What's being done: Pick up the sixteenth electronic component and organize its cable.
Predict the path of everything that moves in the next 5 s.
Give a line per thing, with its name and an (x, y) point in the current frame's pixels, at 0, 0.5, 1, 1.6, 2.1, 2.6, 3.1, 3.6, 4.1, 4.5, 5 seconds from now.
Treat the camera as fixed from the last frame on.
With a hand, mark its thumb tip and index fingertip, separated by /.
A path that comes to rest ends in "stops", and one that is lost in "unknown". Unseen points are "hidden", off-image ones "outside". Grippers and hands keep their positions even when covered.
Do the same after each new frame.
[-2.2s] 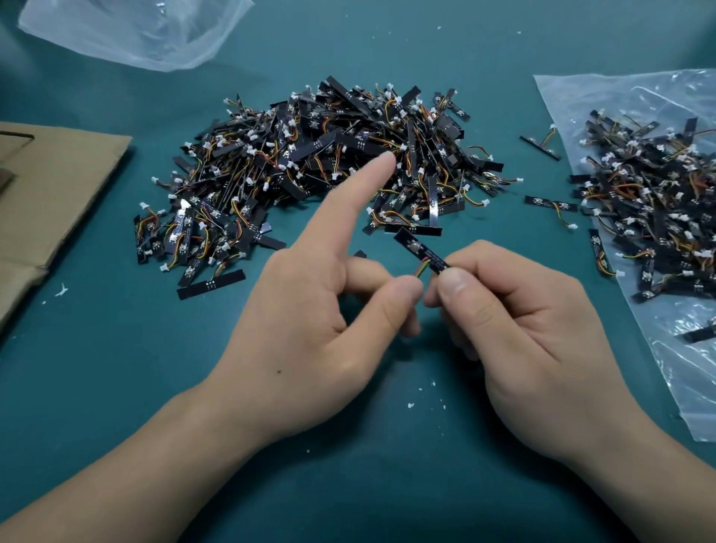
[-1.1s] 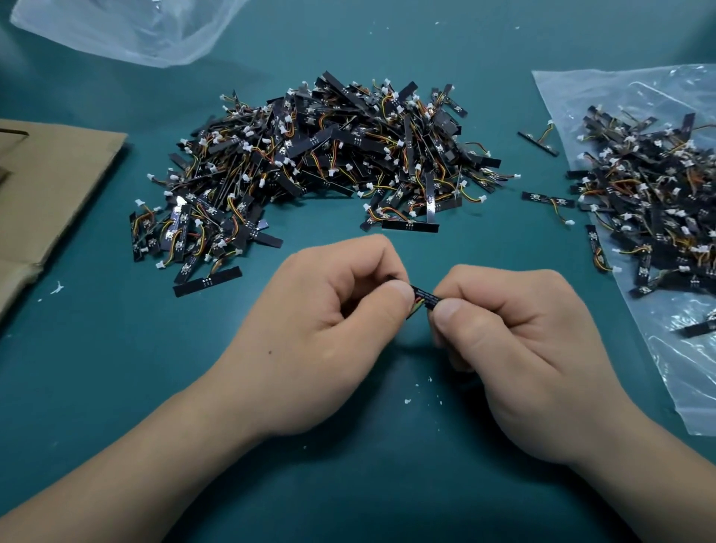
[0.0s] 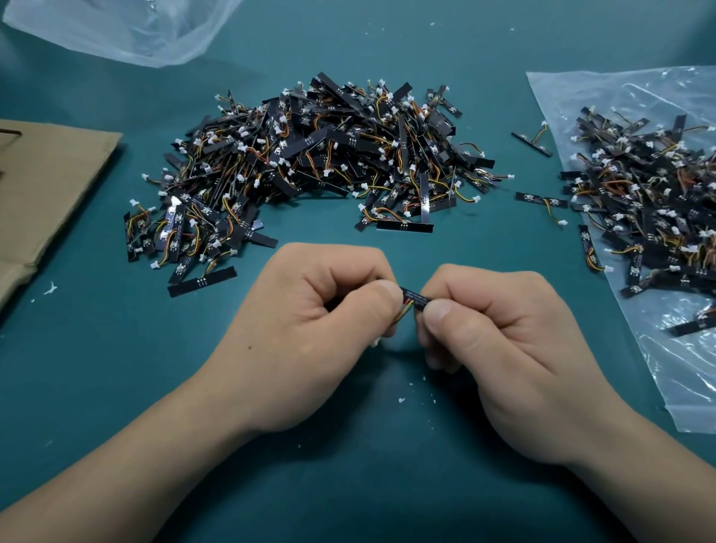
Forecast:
black circuit strip with cable: (412, 297) (406, 302) (587, 162) hidden hidden hidden hidden hidden hidden hidden hidden
black circuit strip with cable: (348, 247) (348, 247) (348, 247) (388, 252) (415, 288) (435, 263) (419, 275) (411, 271) (415, 272) stops
left hand: (396, 291)/(385, 335) (387, 291)/(363, 335) (309, 238)/(339, 225) (362, 256)/(389, 226) (413, 288)/(410, 273) (407, 260)/(398, 269) (411, 284)/(398, 288) (404, 267)/(391, 277) (407, 267)/(401, 277) (405, 270)/(398, 278) (406, 267)/(403, 274)
right hand: (437, 305)/(437, 349) (431, 307)/(446, 356) (524, 229)/(480, 241) (420, 284)/(412, 244) (416, 276)/(422, 297) (458, 249)/(450, 279) (437, 268)/(434, 288) (439, 267)/(427, 288) (426, 268)/(424, 284) (430, 269)/(425, 283) (435, 275)/(439, 317)

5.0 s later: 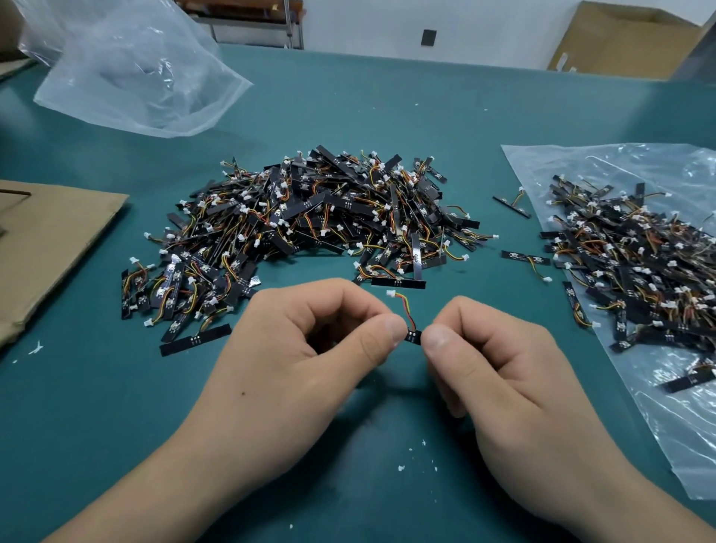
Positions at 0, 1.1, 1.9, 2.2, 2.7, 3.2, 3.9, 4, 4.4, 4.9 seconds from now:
black circuit strip with cable: (413, 336) (562, 326) stops
black circuit strip with cable: (398, 283) (398, 283) (403, 314) (396, 319) (400, 325) (399, 331) (398, 339) (400, 340) (401, 342) (408, 351)
left hand: (403, 326)/(399, 332) (354, 294)/(379, 293) (393, 331)/(401, 262) (391, 324)/(404, 321) (393, 316)/(400, 337) (391, 319)/(396, 345) (391, 324)/(392, 349) (393, 322)/(393, 347) (393, 324)/(393, 350) (400, 333)/(397, 360)
right hand: (430, 333)/(436, 374) (404, 346)/(405, 290) (427, 337)/(423, 323) (422, 331)/(407, 344) (409, 338)/(397, 373) (407, 344)/(399, 383) (401, 354)/(400, 400) (403, 352)/(401, 401) (406, 355)/(401, 404) (411, 364)/(416, 415)

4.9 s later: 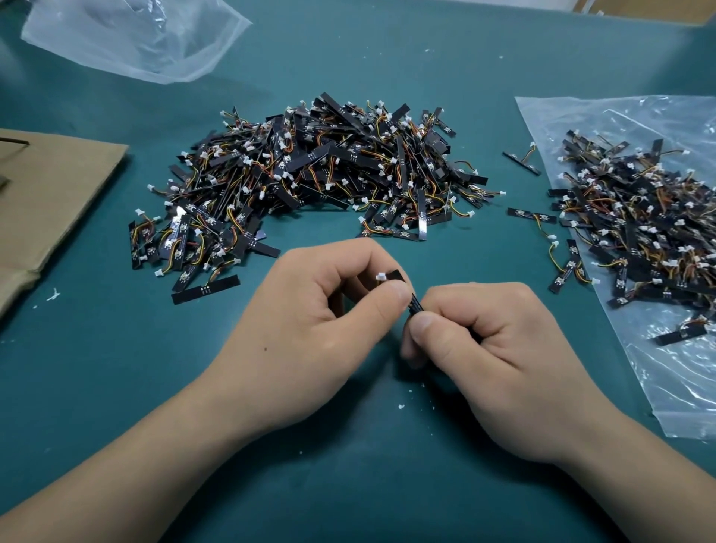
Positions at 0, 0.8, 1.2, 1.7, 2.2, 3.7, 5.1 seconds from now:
black circuit strip with cable: (412, 301) (589, 178) hidden hidden hidden hidden hidden
black circuit strip with cable: hidden hidden (370, 222) (381, 258) (422, 273) (416, 277) (421, 273)
left hand: (405, 284)/(401, 310) (369, 244)/(399, 215) (394, 298)/(376, 236) (366, 284)/(376, 285) (376, 280)/(407, 254) (394, 280)/(393, 307) (401, 276)/(400, 303)
right hand: (414, 314)/(418, 361) (492, 245)/(447, 233) (413, 301)/(390, 299) (411, 302)/(391, 303) (423, 284)/(409, 282) (443, 265)/(431, 295) (428, 270)/(424, 268)

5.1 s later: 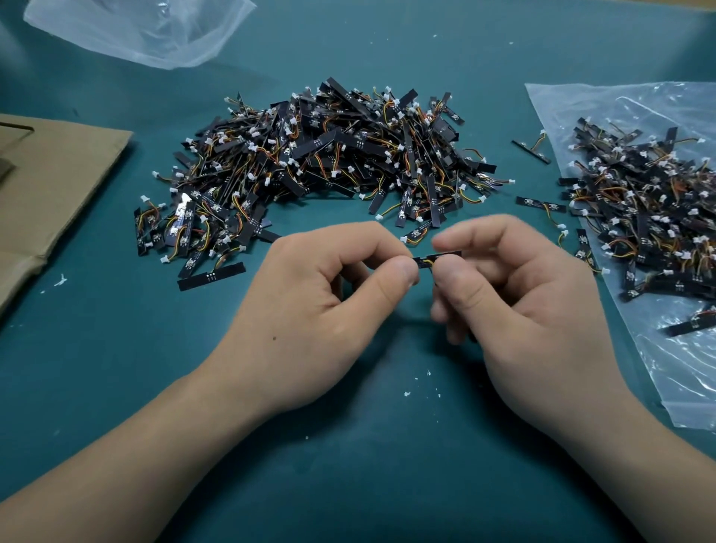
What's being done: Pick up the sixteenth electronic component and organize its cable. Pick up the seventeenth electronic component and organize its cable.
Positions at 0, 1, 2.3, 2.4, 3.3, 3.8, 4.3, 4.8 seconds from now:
black circuit strip with cable: (430, 260) (429, 275) (426, 279) (426, 284) (667, 153) hidden hidden hidden
black circuit strip with cable: (417, 233) (417, 233) (417, 233) (417, 233) (417, 233) (398, 236) (419, 270) (407, 280)
left hand: (409, 264)/(408, 291) (406, 275)/(411, 307) (407, 274)/(406, 306) (407, 277)/(406, 307) (396, 282)/(411, 231) (383, 250)/(395, 249) (393, 259)/(411, 272) (409, 255)/(411, 229)
right hand: (437, 257)/(433, 255) (448, 270)/(441, 303) (445, 280)/(446, 314) (444, 285)/(447, 317) (489, 231)/(451, 225) (450, 265)/(441, 241) (440, 266)/(420, 260) (419, 288)/(410, 288)

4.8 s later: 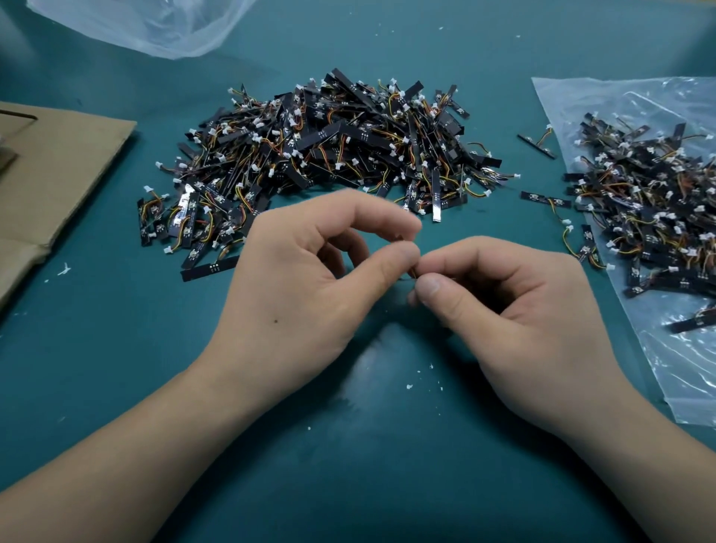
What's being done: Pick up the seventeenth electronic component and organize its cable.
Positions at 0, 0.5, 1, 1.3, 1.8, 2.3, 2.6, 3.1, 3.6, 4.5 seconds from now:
black circuit strip with cable: (412, 271) (428, 256) (420, 246) (432, 260) (425, 259) (422, 258) (419, 257) (420, 262) (425, 271) (426, 276)
left hand: (413, 247)/(416, 221) (407, 245)/(421, 234) (377, 220)/(407, 225) (416, 258)/(412, 284) (412, 250)/(410, 271) (407, 255)/(401, 276) (405, 250)/(400, 271) (406, 253)/(398, 278) (407, 261)/(396, 284) (405, 267)/(398, 288)
right hand: (423, 280)/(414, 281) (447, 255)/(429, 248) (446, 255)/(446, 250) (438, 261)/(446, 247) (441, 262)/(433, 300) (439, 262)/(432, 295) (440, 263)/(430, 292) (441, 266)/(432, 296) (444, 269)/(436, 303) (444, 278)/(448, 317)

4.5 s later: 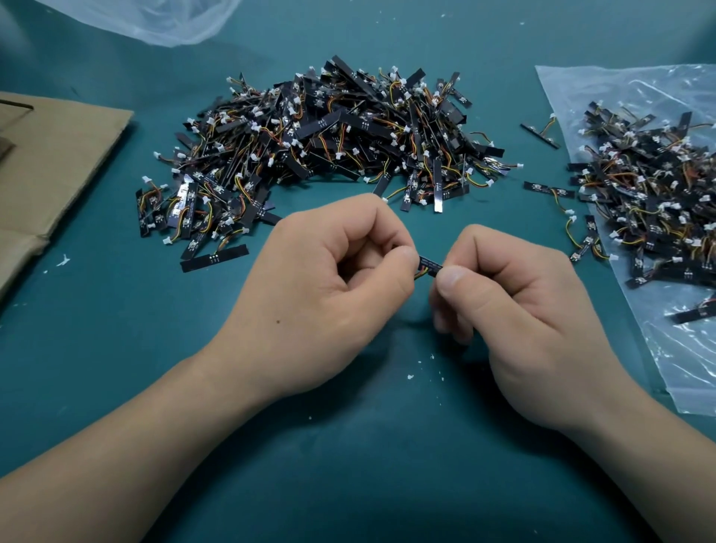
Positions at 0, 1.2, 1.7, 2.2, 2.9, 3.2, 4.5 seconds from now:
black circuit strip with cable: hidden hidden hidden hidden (409, 281) (416, 251) (419, 247)
small bunch of wired circuit strips: (227, 222) (227, 222) (221, 224) (272, 246) (371, 296) (417, 319) (417, 319)
left hand: (406, 256)/(399, 278) (384, 259)/(373, 211) (371, 255)/(352, 208) (350, 269)/(399, 242) (395, 235)/(412, 230) (421, 251)/(419, 245) (387, 204)/(411, 211)
right hand: (446, 267)/(450, 307) (452, 235)/(424, 232) (432, 259)/(414, 262) (430, 263)/(413, 269) (421, 268)/(411, 267) (433, 249)/(426, 243) (445, 241)/(421, 278)

